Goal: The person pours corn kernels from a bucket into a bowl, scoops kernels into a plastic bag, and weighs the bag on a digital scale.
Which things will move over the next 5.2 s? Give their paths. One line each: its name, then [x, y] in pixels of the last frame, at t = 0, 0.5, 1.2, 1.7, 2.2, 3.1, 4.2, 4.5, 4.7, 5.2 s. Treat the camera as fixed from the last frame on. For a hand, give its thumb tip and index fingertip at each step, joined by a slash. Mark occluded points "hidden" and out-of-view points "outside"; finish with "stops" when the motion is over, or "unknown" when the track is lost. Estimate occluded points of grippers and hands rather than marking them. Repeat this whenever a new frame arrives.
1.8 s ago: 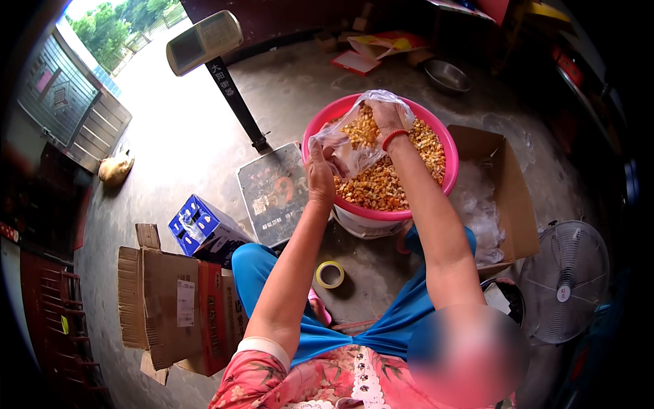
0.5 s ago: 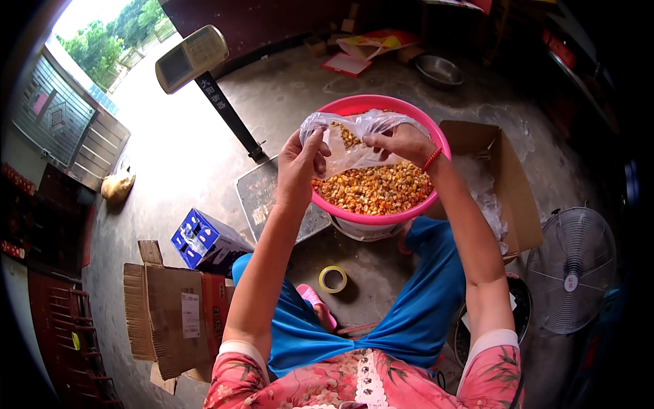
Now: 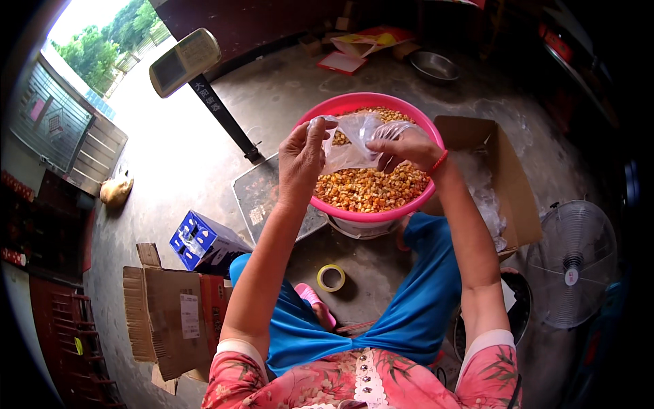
clear plastic bag: [355, 141] [358, 139] [368, 141] [373, 133] [362, 124] [352, 135] [343, 113] [367, 133] [372, 138] [319, 89]
left hand: [319, 121]/[333, 124] [347, 134]/[334, 120] [336, 112]/[346, 119] [345, 112]/[352, 119] [338, 125]/[348, 130] [309, 140]/[318, 148] [302, 76]/[289, 52] [344, 79]/[351, 47] [368, 81]/[369, 56] [229, 24]/[239, 13]
right hand: [370, 144]/[373, 151] [388, 119]/[386, 133] [337, 193]/[335, 185] [348, 181]/[354, 180] [363, 118]/[361, 132] [365, 127]/[366, 128] [384, 139]/[376, 137] [341, 66]/[339, 58] [337, 51]/[339, 45] [389, 37]/[375, 26]

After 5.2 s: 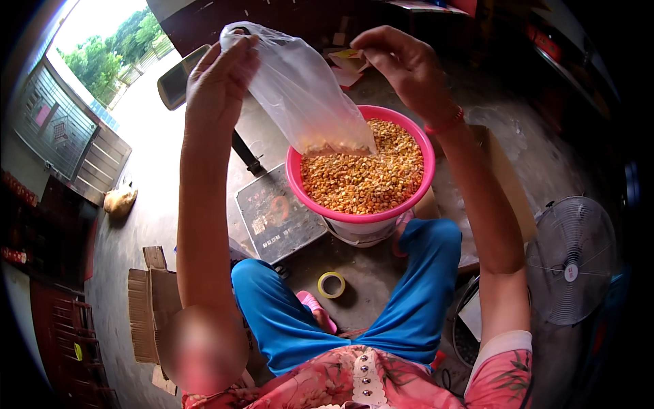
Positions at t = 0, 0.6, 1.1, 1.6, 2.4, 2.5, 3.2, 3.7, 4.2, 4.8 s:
clear plastic bag: [312, 102] [239, 203] [272, 226] [269, 226] [270, 225] [268, 225] [279, 225] [276, 234] [271, 235] [270, 234]
left hand: [235, 45]/[242, 35] [223, 173]/[217, 165] [263, 227]/[256, 217] [239, 239]/[233, 229] [259, 231]/[247, 222] [256, 229]/[249, 225] [269, 211]/[272, 210] [288, 227]/[286, 220] [283, 219]/[283, 219] [278, 218]/[280, 221]
right hand: [369, 54]/[356, 45] [362, 273]/[356, 274] [365, 275]/[361, 272] [361, 274]/[356, 272] [314, 257]/[309, 250] [294, 240]/[287, 226] [289, 224]/[286, 220] [286, 218]/[285, 215] stops

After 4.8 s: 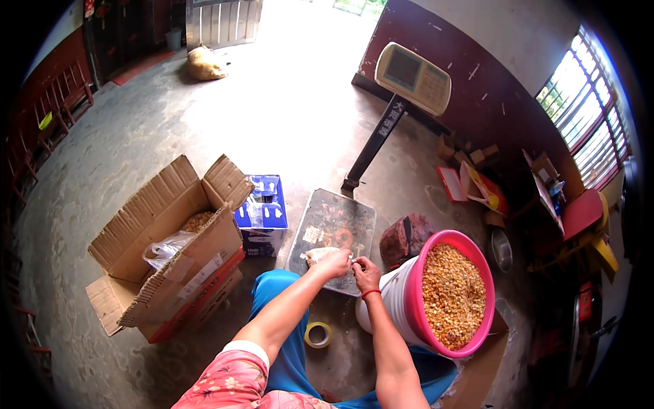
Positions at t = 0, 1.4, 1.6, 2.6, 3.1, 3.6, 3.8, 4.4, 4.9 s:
clear plastic bag: [320, 256] [316, 257] [315, 257] [317, 258] [335, 270] [343, 290] [349, 292] [319, 232] [130, 250]
left hand: [350, 258]/[346, 260] [347, 258]/[350, 248] [348, 262]/[348, 254] [350, 264]/[351, 261] [343, 257]/[347, 246] [365, 291]/[371, 281] [373, 291]/[377, 283] [327, 213]/[342, 203] [128, 238]/[137, 232]
right hand: [356, 263]/[355, 262] [350, 261]/[349, 254] [353, 257]/[354, 253] [344, 266]/[347, 257] [353, 263]/[350, 262] [366, 283]/[365, 280] [371, 287]/[371, 281] [362, 346]/[361, 341] [349, 352]/[347, 346]

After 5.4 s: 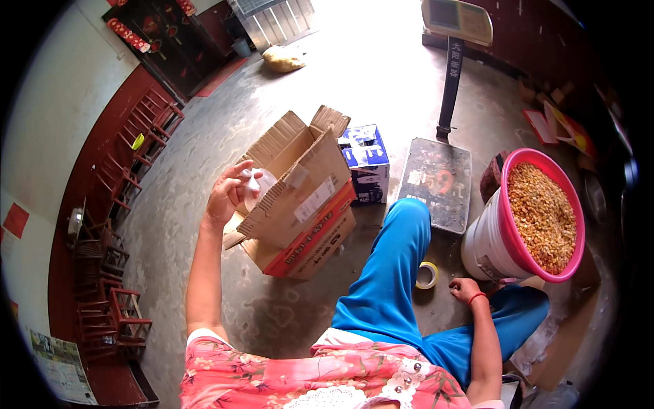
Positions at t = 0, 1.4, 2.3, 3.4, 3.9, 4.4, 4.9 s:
clear plastic bag: hidden hidden [505, 348] [578, 237] [551, 223] [549, 208] [543, 186]
left hand: [242, 179]/[251, 163] [231, 148]/[235, 145] [477, 240]/[483, 240] [551, 201]/[553, 202] [537, 188]/[537, 190] [539, 172]/[540, 175] [521, 167]/[525, 162]
right hand: [452, 292]/[451, 286] [527, 299]/[519, 301] [511, 351]/[512, 349] [543, 231]/[546, 216] [531, 232]/[537, 215] [564, 214]/[556, 209] [554, 200]/[549, 192]

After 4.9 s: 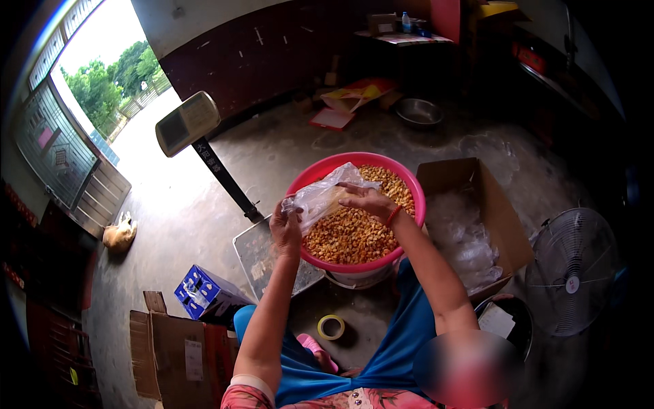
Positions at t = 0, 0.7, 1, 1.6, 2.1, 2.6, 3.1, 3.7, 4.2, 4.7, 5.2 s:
clear plastic bag: [325, 196] [337, 190] [337, 188] [341, 182] [326, 193] [330, 194] [327, 194] [319, 194] [327, 194] [327, 194] [321, 195]
left hand: [293, 206]/[294, 197] [309, 201]/[318, 204] [313, 203]/[321, 207] [315, 200]/[324, 200] [310, 211]/[301, 194] [303, 216]/[300, 197] [301, 211]/[294, 189] [306, 215]/[296, 194] [316, 216]/[298, 193] [320, 216]/[302, 193] [314, 216]/[298, 192]
right hand: [342, 196]/[337, 192] [354, 218]/[351, 208] [351, 218]/[352, 212] [341, 171]/[337, 171] [337, 199]/[334, 195] [341, 239]/[337, 231] [324, 188]/[323, 198] [323, 202]/[319, 206] [353, 243]/[351, 236] [349, 213]/[352, 212] [310, 182]/[312, 180]

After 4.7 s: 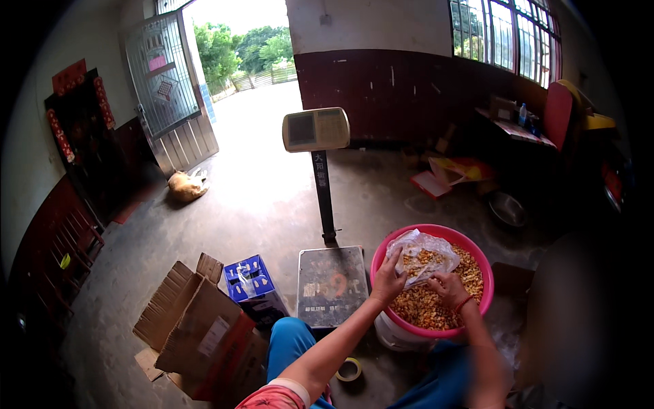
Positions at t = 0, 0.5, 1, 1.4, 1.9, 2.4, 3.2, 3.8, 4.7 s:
right hand: [431, 282]/[432, 282] [409, 240]/[410, 238] [425, 292]/[422, 287] [424, 302]/[425, 292] [424, 285]/[427, 284] [405, 248]/[407, 245] [435, 291]/[442, 277] [440, 276]/[441, 276] [425, 247]/[423, 242]

